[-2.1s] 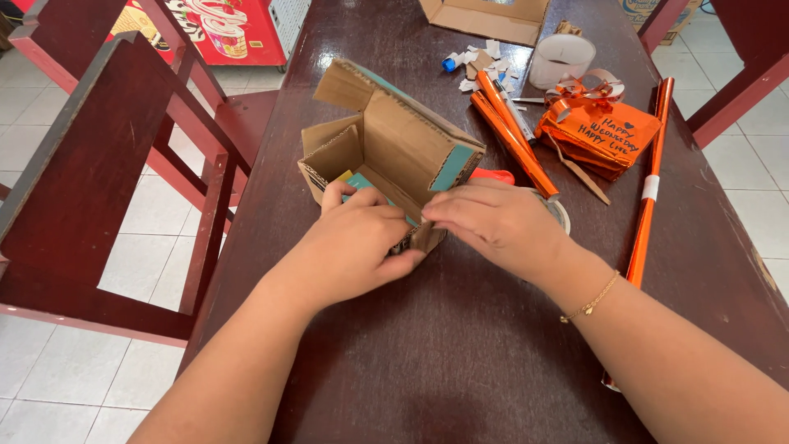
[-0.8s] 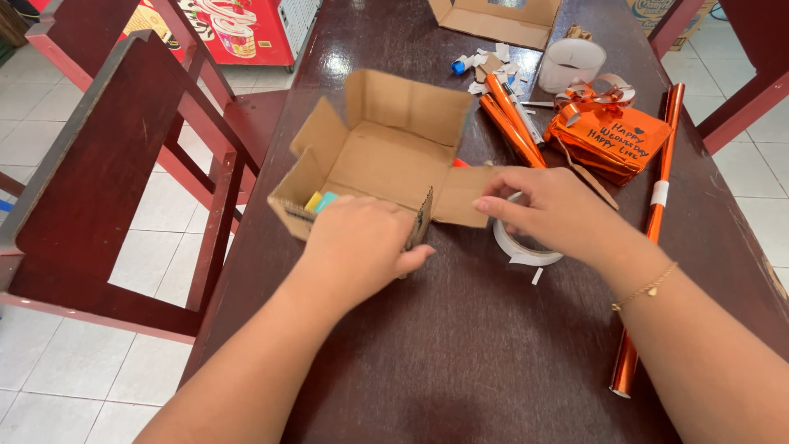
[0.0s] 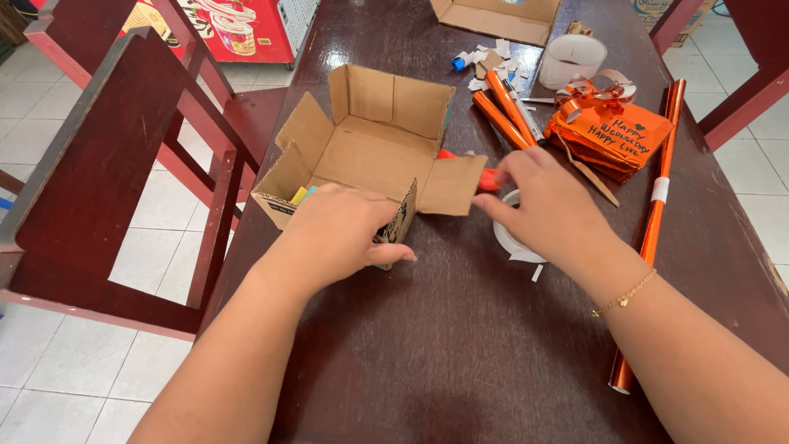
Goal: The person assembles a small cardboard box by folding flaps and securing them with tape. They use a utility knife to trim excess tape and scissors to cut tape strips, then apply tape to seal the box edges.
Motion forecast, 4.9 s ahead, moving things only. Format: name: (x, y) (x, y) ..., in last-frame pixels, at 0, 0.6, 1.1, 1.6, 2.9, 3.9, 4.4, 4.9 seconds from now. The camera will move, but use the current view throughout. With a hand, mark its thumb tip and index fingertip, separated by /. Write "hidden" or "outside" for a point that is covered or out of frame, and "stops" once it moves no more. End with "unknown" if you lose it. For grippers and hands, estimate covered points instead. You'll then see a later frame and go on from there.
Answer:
small cardboard box with teal print: (370, 160) (437, 169) (423, 142) stops
roll of white tape: (526, 228) (555, 229) (463, 253) (458, 265) (509, 293) (463, 252) (490, 260) (506, 255)
left hand: (410, 261)/(378, 230) (386, 248)/(383, 217) (484, 317)/(474, 178) (500, 310)/(477, 200) (506, 322)/(507, 220) (470, 274)/(465, 177) (475, 284)/(474, 189) (477, 283)/(474, 192)
right hand: (477, 206)/(502, 185) (573, 230)/(579, 232) (502, 209)/(474, 217) (509, 227)/(506, 221) (627, 131)/(627, 118) (499, 221)/(505, 205) (511, 171)/(517, 120) (565, 112)/(556, 100)

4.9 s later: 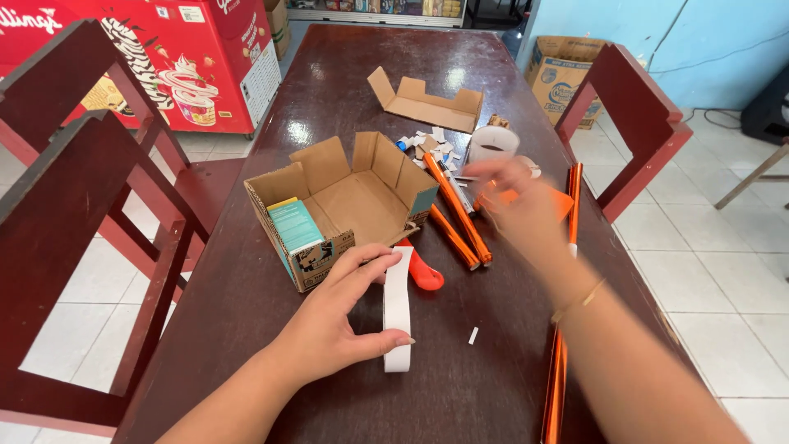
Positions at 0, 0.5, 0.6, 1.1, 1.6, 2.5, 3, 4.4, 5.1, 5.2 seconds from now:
roll of white tape: (397, 324) (396, 309) (393, 308) (382, 311) (377, 319) (396, 323) (400, 340) stops
pink-handled scissors: (473, 175) (477, 174) (487, 175) (551, 174) (565, 182) (553, 281) (510, 321) (498, 326) stops
left hand: (403, 345)/(398, 260) (403, 334)/(399, 246) (399, 332)/(397, 245) (396, 335)/(394, 245) (399, 344)/(396, 250) (412, 356)/(408, 261) (417, 372)/(419, 272) (419, 375)/(421, 275) stops
right hand: (478, 188)/(470, 178) (537, 172)/(524, 164) (534, 180)/(525, 170) (567, 189)/(550, 177) (583, 183)/(575, 161) (580, 301)/(560, 277) (547, 366)/(512, 318) (538, 356)/(507, 325) (537, 349)/(503, 325) (543, 345)/(510, 320)

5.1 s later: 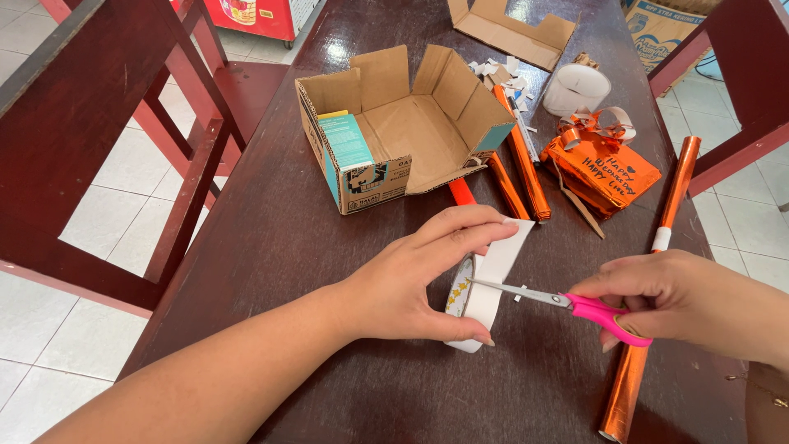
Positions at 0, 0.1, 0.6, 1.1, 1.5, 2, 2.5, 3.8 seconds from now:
roll of white tape: (472, 303) (472, 303) (469, 339) (464, 365) (462, 361) (453, 306) stops
pink-handled scissors: (567, 301) (567, 300) (606, 301) (557, 305) stops
cut strip of white tape: hidden (505, 246) (483, 223) (499, 255) (502, 248) (388, 191) stops
left hand: (481, 343)/(511, 230) (481, 343)/(512, 229) (490, 347)/(477, 196) (491, 355)/(490, 216) (490, 335)/(478, 209) (363, 204)/(358, 146) (368, 224)/(359, 171) (373, 216)/(353, 170)
right hand: (603, 333)/(563, 299) (608, 330)/(570, 295) (643, 336)/(634, 311) (575, 302)/(568, 284) (518, 229)/(522, 228) (394, 175)/(396, 165) (390, 183)/(393, 176) (391, 180)/(392, 175)

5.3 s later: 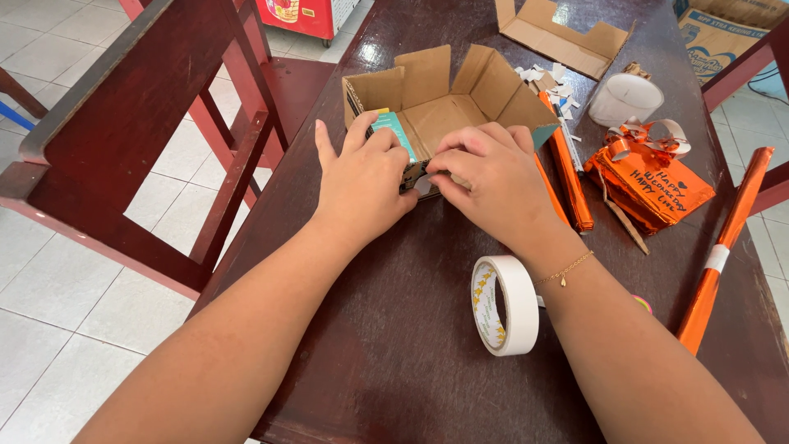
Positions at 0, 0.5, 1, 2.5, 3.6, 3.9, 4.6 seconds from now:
small cardboard box with teal print: (441, 121) (439, 122) (440, 122) (434, 129) (348, 156) (359, 160) (359, 160)
roll of white tape: (504, 305) (504, 305) (504, 305) (504, 305) (519, 142) (477, 149) (462, 157)
left hand: (409, 196)/(400, 172) (407, 198)/(398, 172) (410, 199)/(402, 171) (355, 165)/(365, 124) (399, 208)/(381, 196) (460, 187)/(412, 83) (476, 226)/(440, 105)
right hand: (436, 181)/(437, 175) (445, 176)/(442, 131) (430, 197)/(436, 166) (499, 227)/(545, 245) (571, 172)/(554, 161) (509, 214)/(511, 196) (520, 201)/(509, 121)

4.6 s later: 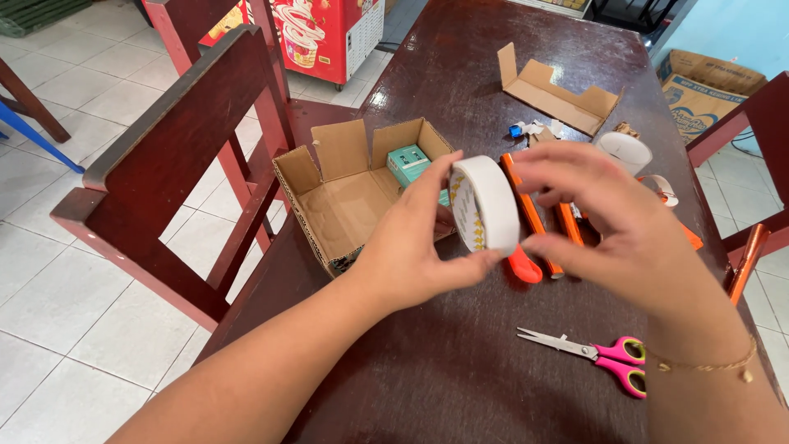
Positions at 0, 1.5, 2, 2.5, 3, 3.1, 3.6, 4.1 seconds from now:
roll of white tape: (483, 207) (504, 305) (511, 317) (509, 293) (511, 296) (509, 297) (505, 302) (525, 342)
pink-handled scissors: (594, 353) (594, 353) (594, 353) (598, 357) (603, 349) (600, 347) (629, 344) (644, 366)
left hand: (489, 264)/(459, 158) (520, 303)/(528, 213) (521, 335)/(533, 219) (512, 346)/(520, 203) (518, 356)/(529, 207) (518, 357)/(532, 209) (512, 363)/(533, 213) (526, 402)/(567, 265)
right hand: (530, 244)/(521, 178) (557, 200)/(560, 167) (596, 223)/(602, 209) (640, 384)/(624, 355) (644, 377)/(615, 337) (641, 376)/(622, 343) (668, 374)/(637, 335) (685, 425)/(633, 355)

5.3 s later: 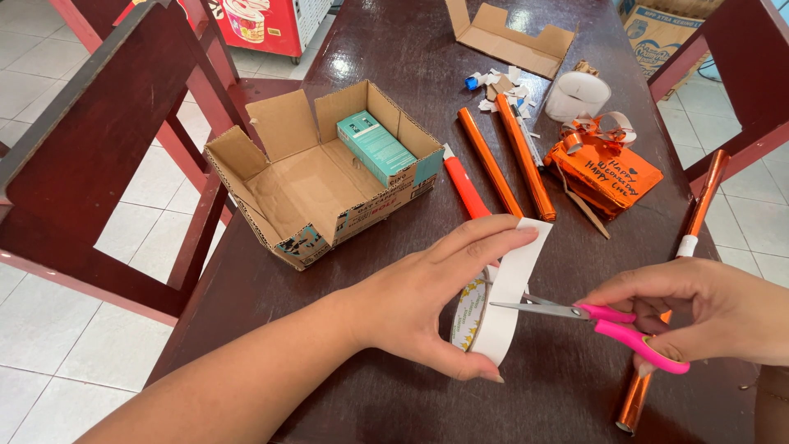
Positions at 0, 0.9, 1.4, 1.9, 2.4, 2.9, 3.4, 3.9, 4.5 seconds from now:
small cardboard box with teal print: (323, 173) (323, 173) (323, 173) (323, 173) (323, 173) (322, 173) (323, 153) stops
roll of white tape: (483, 318) (483, 325) (497, 315) (576, 315) (549, 321) stops
pink-handled scissors: (589, 316) (581, 315) (643, 246) (627, 265) (618, 257) stops
cut strip of white tape: hidden (522, 258) (519, 232) (593, 224) (588, 243) (540, 213) (387, 207) (389, 202) (390, 200)
left hand: (485, 378)/(519, 236) (483, 382)/(528, 241) (526, 357)/(514, 204) (657, 338)/(604, 213) (586, 315)/(596, 203) (439, 217)/(408, 155) (356, 205)/(380, 185) (369, 218)/(362, 192) (380, 214)/(354, 195)
right hand: (647, 356)/(588, 310) (632, 344)/(590, 311) (662, 303)/(631, 257) (639, 290)/(653, 283) (627, 225)/(613, 210) (573, 212)/(570, 205) (410, 208)/(407, 195) (411, 203)/(408, 192) (409, 198)/(405, 188)

